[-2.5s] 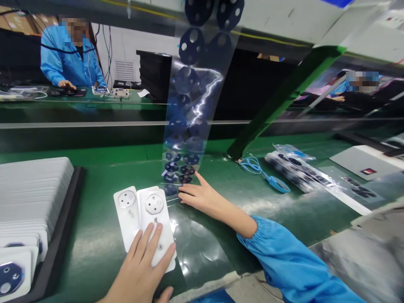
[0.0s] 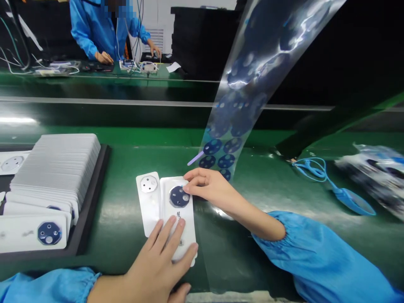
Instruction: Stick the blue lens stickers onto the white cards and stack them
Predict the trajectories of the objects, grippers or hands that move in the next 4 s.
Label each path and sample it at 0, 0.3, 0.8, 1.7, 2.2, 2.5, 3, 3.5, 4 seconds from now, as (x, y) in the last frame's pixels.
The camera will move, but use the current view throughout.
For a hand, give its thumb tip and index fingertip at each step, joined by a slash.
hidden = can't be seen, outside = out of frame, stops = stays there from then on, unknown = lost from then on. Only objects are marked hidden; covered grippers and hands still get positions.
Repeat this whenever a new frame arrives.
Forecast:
right hand: (184, 189)/(184, 180) (182, 190)/(183, 179) (181, 190)/(182, 176) (180, 191)/(182, 177) (180, 190)/(182, 177) (180, 190)/(181, 179) (182, 188)/(182, 184) (180, 182)/(176, 184) (176, 198)/(173, 182)

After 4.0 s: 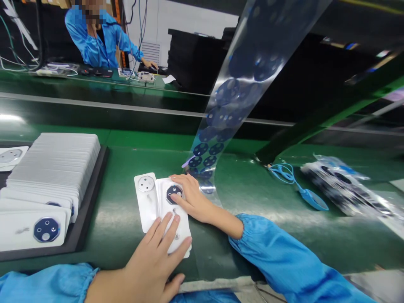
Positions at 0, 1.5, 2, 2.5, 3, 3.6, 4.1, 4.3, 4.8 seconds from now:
white card: (175, 215) (196, 136) (21, 232) (33, 230) stops
blue lens sticker: (174, 194) (208, 164) (45, 234) (45, 230) stops
clear strip of blue stickers: (235, 93) (235, 93) (235, 93) (235, 84) (239, 79) (242, 84) (248, 83) (244, 83) (241, 88)
left hand: (172, 271)/(191, 242) (184, 283)/(190, 240) (181, 288)/(190, 253) (174, 266)/(189, 235) (177, 264)/(190, 234) (176, 264)/(191, 235) (173, 264)/(191, 236) stops
right hand: (172, 195)/(170, 182) (200, 177)/(212, 153) (46, 236)/(26, 228) (198, 174)/(193, 164) (191, 182)/(186, 172) (193, 186)/(185, 176) (192, 184)/(189, 180) (194, 181)/(190, 182) (195, 186)/(190, 180)

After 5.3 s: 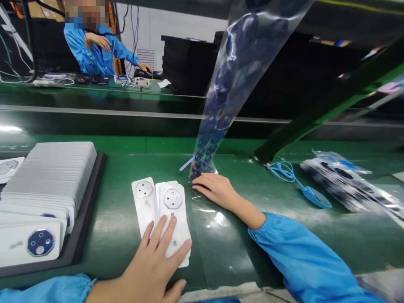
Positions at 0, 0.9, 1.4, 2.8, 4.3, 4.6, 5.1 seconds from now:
blue lens sticker: (196, 179) (197, 179) (200, 175) (176, 198) stops
clear strip of blue stickers: (229, 93) (231, 94) (232, 91) (213, 124) stops
right hand: (194, 187)/(191, 185) (198, 187)/(196, 187) (203, 177)/(205, 180) (176, 192)/(180, 196) (177, 193)/(180, 196) stops

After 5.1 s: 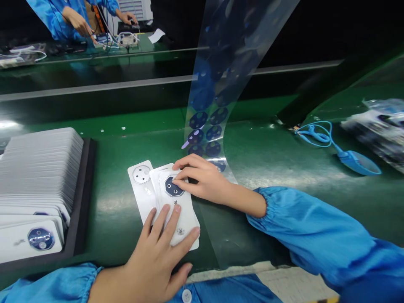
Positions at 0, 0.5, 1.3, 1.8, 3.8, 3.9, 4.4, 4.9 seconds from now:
white card: (178, 208) (178, 208) (85, 235) (16, 256) (26, 243) stops
blue lens sticker: (175, 186) (172, 184) (102, 220) (44, 249) (38, 242) stops
blue lens sticker: hidden hidden hidden hidden (202, 160) (203, 161) (206, 164) (235, 168)
clear strip of blue stickers: (220, 76) (220, 76) (220, 76) (220, 76) (219, 50) (224, 36) (232, 20) (224, 83)
left hand: (181, 259)/(199, 231) (181, 258)/(197, 230) (181, 259)/(188, 236) (176, 256)/(183, 241) (179, 233)/(185, 220) (184, 245)/(186, 221) (181, 250)/(188, 224) (181, 258)/(189, 227)
right hand: (175, 180)/(178, 184) (172, 174)/(168, 169) unknown

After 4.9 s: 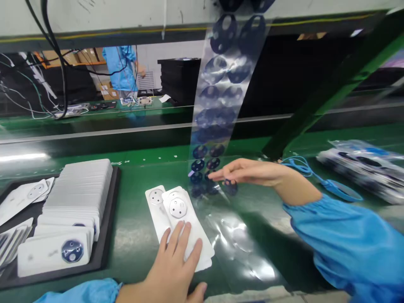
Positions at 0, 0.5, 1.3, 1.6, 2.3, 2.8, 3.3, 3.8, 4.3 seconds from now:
blue lens sticker: (230, 187) (177, 205) (180, 203) (180, 206) stops
right hand: (220, 175)/(224, 180) (177, 196)/(180, 201) (182, 200)/(179, 192) (182, 201)/(178, 176) (185, 203)/(177, 185) (186, 203)/(177, 187) (185, 203)/(178, 191) (185, 202)/(178, 191) (186, 203)/(177, 207)

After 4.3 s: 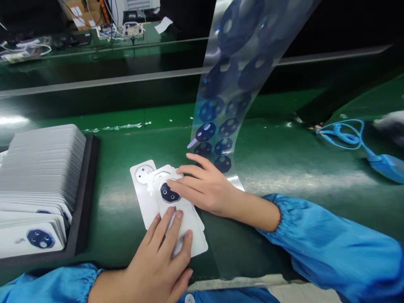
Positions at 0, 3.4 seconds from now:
white card: (177, 212) (22, 243)
right hand: (178, 189)/(166, 192) (9, 251)/(35, 218)

